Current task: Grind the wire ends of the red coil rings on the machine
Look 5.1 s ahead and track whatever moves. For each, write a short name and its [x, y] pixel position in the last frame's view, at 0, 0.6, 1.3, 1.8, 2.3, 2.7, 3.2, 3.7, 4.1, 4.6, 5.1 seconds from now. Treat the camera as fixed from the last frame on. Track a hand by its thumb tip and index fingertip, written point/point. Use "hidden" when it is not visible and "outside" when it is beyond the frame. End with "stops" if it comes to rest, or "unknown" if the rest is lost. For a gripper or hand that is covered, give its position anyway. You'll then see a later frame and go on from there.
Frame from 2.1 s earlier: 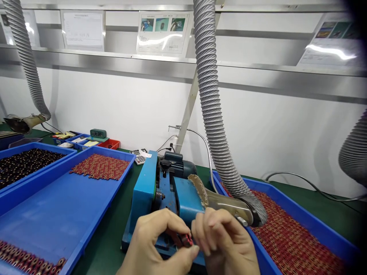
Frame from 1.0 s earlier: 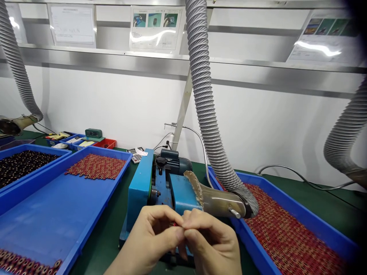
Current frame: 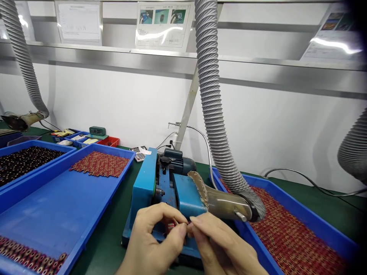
red coil ring: [171, 227] [171, 227] [173, 231] [172, 230] [171, 229] [171, 228] [173, 231] [175, 234] [172, 230] hidden hidden
right hand: [193, 223]/[190, 221] [191, 224]/[187, 224] [198, 224]/[194, 228] [201, 215]/[198, 246] [198, 215]/[192, 241] [188, 225]/[188, 226] [195, 216]/[192, 234] [192, 224]/[186, 233] [192, 226]/[192, 225] [200, 213]/[195, 242] [196, 216]/[192, 243]

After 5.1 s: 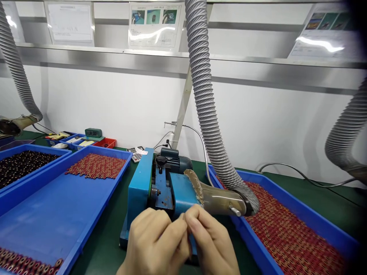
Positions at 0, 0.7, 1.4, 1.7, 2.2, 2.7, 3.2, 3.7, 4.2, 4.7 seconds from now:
red coil ring: hidden hidden [166, 226] [170, 213] [161, 214] [170, 213] [171, 208] [164, 218] [158, 216] [161, 217]
left hand: [176, 223]/[187, 232] [174, 223]/[185, 232] [170, 220]/[180, 229] [173, 206]/[173, 212] [159, 196]/[162, 205] [169, 220]/[178, 211] [156, 203]/[156, 196] [159, 199]/[158, 208] [165, 204]/[165, 209] [154, 201]/[158, 195]
right hand: [189, 214]/[186, 241] [191, 208]/[192, 242] [207, 209]/[203, 220] [174, 214]/[175, 207] [164, 210]/[165, 204] [174, 209]/[170, 200] [174, 205]/[170, 200] [169, 212]/[166, 209] [159, 214]/[167, 213] [161, 214]/[169, 213]

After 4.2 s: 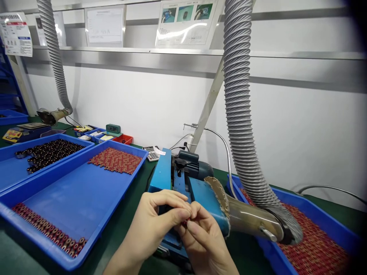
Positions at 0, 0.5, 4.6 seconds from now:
left hand: [193, 210]/[194, 215] [183, 204]/[186, 199] outside
right hand: [187, 219]/[194, 220] [191, 220]/[197, 220] outside

